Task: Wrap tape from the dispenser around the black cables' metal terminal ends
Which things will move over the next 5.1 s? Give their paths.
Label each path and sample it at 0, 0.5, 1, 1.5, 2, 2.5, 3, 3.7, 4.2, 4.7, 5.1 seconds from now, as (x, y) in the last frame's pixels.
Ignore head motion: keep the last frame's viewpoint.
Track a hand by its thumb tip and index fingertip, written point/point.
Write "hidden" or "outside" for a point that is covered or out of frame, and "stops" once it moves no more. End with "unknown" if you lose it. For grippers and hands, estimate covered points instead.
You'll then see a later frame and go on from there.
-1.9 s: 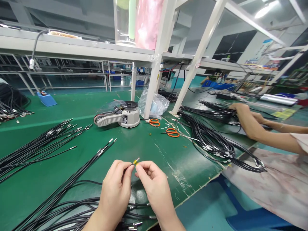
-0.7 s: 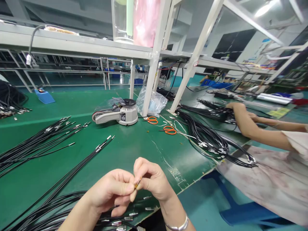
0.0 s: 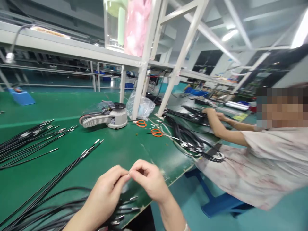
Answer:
black cable with metal terminal: (129, 173) (127, 180) (128, 174) (124, 177) (128, 180) (132, 180) (133, 189) stops
black cable with metal terminal: hidden hidden hidden hidden hidden hidden hidden (104, 152) (121, 167) (113, 154) (106, 152)
small piece of amber tape: (125, 182) (128, 180) (133, 174) (131, 175) (132, 179) (135, 179) hidden hidden hidden hidden hidden
right hand: (126, 172)/(127, 176) (128, 184)/(129, 179) (136, 173)/(134, 176) (134, 171)/(135, 175) (136, 175)/(136, 180) (135, 177)/(135, 182) (139, 183)/(141, 190) (113, 139)/(113, 143) (124, 119)/(118, 115) (116, 102)/(115, 100) (110, 144)/(110, 148)

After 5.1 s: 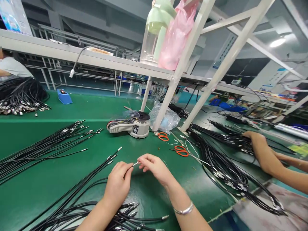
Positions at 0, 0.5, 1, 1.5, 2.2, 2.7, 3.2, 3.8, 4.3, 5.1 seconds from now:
black cable with metal terminal: (133, 166) (134, 169) (136, 167) (136, 167) (135, 167) (136, 166) (143, 176) (141, 175) (144, 174) (139, 172)
small piece of amber tape: hidden hidden hidden hidden (141, 122) (146, 160) (144, 180) (142, 177) (144, 176) (140, 171)
left hand: (131, 168)/(135, 167) (132, 169)/(133, 174) (133, 170)/(138, 169) (134, 169)/(138, 167) (132, 168)/(136, 168) (133, 171)/(138, 166) (138, 179)/(144, 175) (137, 180)/(146, 179) (137, 181)/(147, 177) (136, 176)/(139, 170)
right hand: (139, 159)/(137, 161) (136, 164)/(138, 167) (138, 162)/(140, 167) (142, 117)/(140, 119) (141, 118)/(141, 119) (146, 156)/(146, 160) (144, 178)/(145, 183) (142, 175)/(142, 181) (143, 174)/(143, 181) (150, 173)/(143, 174)

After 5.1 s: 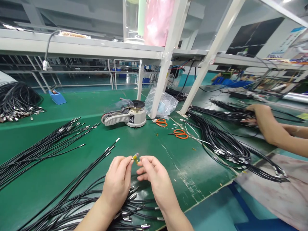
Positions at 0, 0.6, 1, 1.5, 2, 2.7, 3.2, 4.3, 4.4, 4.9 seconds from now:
black cable with metal terminal: (133, 158) (133, 161) (133, 163) (135, 164) (138, 195) (142, 173) (147, 175) (150, 184) (150, 185) (153, 188)
small piece of amber tape: (135, 157) (134, 160) (134, 162) (136, 163) (139, 193) (145, 173) (149, 175) (152, 183) (153, 184) hidden
left hand: (130, 163)/(133, 157) (131, 163)/(134, 168) (132, 161)/(133, 169) (136, 163)/(134, 173) (139, 192)/(135, 204) (145, 175)/(148, 171) (147, 179)/(151, 179) (151, 184)/(149, 197) stops
right hand: (143, 158)/(138, 160) (136, 164)/(135, 168) (136, 163)/(135, 168) (138, 164)/(137, 169) (139, 189)/(138, 189) (148, 168)/(148, 173) (150, 173)/(152, 180) (156, 180)/(155, 186) (156, 181)/(156, 186) (155, 184)/(156, 193)

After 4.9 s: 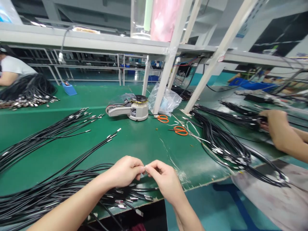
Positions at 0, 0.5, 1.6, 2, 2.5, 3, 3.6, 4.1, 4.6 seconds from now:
black cable with metal terminal: (145, 169) (144, 180) hidden hidden hidden hidden hidden hidden hidden
black cable with metal terminal: hidden (109, 139) (116, 148) (115, 147) (116, 147) (112, 143) (114, 146) (113, 146) (111, 145)
small piece of amber tape: hidden hidden hidden hidden (141, 104) (139, 111) (118, 141) (114, 148) (112, 146)
left hand: (143, 167)/(142, 177) (110, 143)/(112, 142) (115, 149)/(116, 154) (115, 146)/(118, 149) (116, 147)/(118, 149) (111, 144)/(115, 144) (113, 148)/(117, 148) (111, 149)/(113, 150) (108, 150)/(114, 148)
right hand: (146, 166)/(146, 173) (150, 177)/(154, 186) (143, 101)/(142, 104) (141, 101)/(141, 103) (143, 102)/(142, 103) (137, 110)/(137, 112) (116, 143)/(119, 142) (114, 147)/(114, 151) (112, 146)/(111, 149)

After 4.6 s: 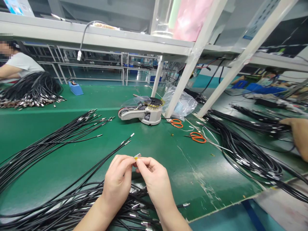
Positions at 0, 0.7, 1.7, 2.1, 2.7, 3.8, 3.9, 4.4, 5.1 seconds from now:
black cable with metal terminal: (135, 157) (134, 155) (134, 163) (134, 165) (134, 164) (133, 166) (132, 167) (133, 170) (142, 177)
small piece of amber tape: (136, 158) (135, 158) (136, 162) (135, 165) (135, 162) (134, 165) (134, 165) (134, 169) (144, 177)
left hand: (131, 163)/(139, 163) (131, 159)/(135, 155) (131, 168)/(136, 166) (132, 166)/(136, 169) (131, 168)/(135, 169) (133, 167)/(133, 176) (133, 167)/(133, 176) (136, 173)/(133, 182) (145, 179)/(147, 181)
right hand: (137, 159)/(135, 162) (137, 156)/(133, 158) (135, 165)/(136, 167) (138, 166)/(136, 169) (135, 164)/(136, 167) (138, 167)/(137, 173) (137, 167)/(136, 173) (135, 168)/(136, 174) (148, 172)/(148, 177)

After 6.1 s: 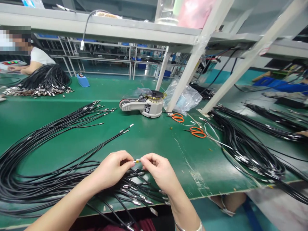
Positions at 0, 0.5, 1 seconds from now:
black cable with metal terminal: (134, 162) (138, 163) (139, 174)
left hand: (134, 163)/(135, 167) (137, 164)/(137, 170) (127, 141)/(129, 143)
right hand: (141, 158)/(141, 163) (141, 160)/(141, 167) (146, 168)/(149, 178)

